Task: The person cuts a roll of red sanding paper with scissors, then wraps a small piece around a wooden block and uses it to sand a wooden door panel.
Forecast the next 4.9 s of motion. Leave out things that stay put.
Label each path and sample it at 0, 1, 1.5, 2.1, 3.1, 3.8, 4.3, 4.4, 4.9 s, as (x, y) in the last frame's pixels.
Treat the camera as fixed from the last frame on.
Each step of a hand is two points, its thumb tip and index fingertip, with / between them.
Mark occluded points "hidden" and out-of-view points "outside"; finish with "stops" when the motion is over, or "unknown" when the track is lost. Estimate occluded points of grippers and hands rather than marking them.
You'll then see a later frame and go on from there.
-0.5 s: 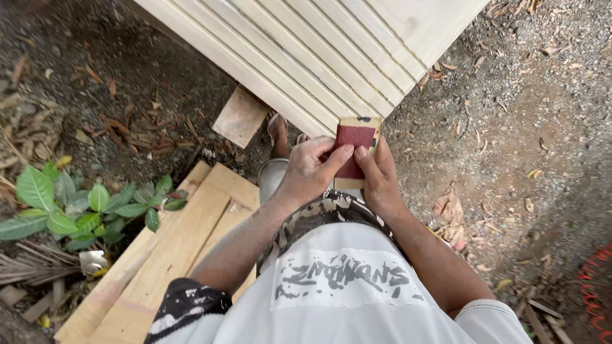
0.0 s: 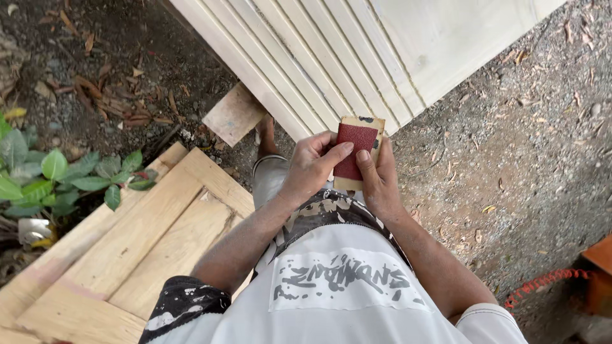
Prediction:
wooden block wrapped in red sandpaper: (358, 152) (441, 181) (424, 95) (401, 61) (403, 70) (426, 100) (404, 68) (389, 39) (424, 97)
left hand: (349, 148)/(352, 141) (435, 175)/(433, 157) unknown
right hand: (363, 151)/(364, 134) (446, 176)/(436, 163) (429, 99)/(434, 96) (414, 86)/(418, 86) (409, 79)/(416, 78) (426, 99)/(431, 96) (404, 68)/(409, 69) (402, 60)/(405, 60) (424, 99)/(428, 98)

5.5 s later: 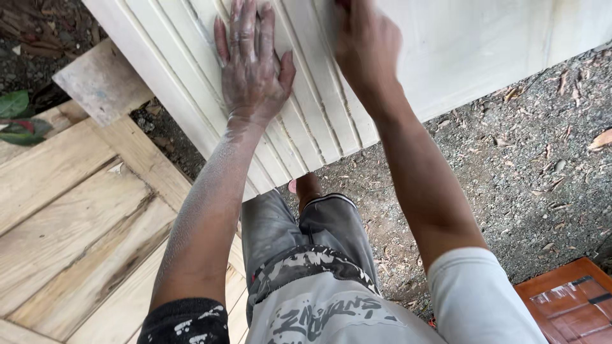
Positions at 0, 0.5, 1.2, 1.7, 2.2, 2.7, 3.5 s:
wooden block wrapped in red sandpaper: (342, 4) (347, 11) (353, 22) (382, 100) (359, 41) (357, 63) (366, 97)
left hand: (289, 46)/(266, 2) (291, 54)/(271, 9) (293, 51)/(270, 2) (293, 38)/outside (289, 52)/(264, 12) (287, 45)/(263, 5) (285, 42)/(258, 8)
right hand: (356, 29)/(358, 33) outside (349, 5)/outside (379, 112)/(385, 108) (358, 70)/(368, 74) (364, 85)/(373, 88) (369, 107)/(375, 109)

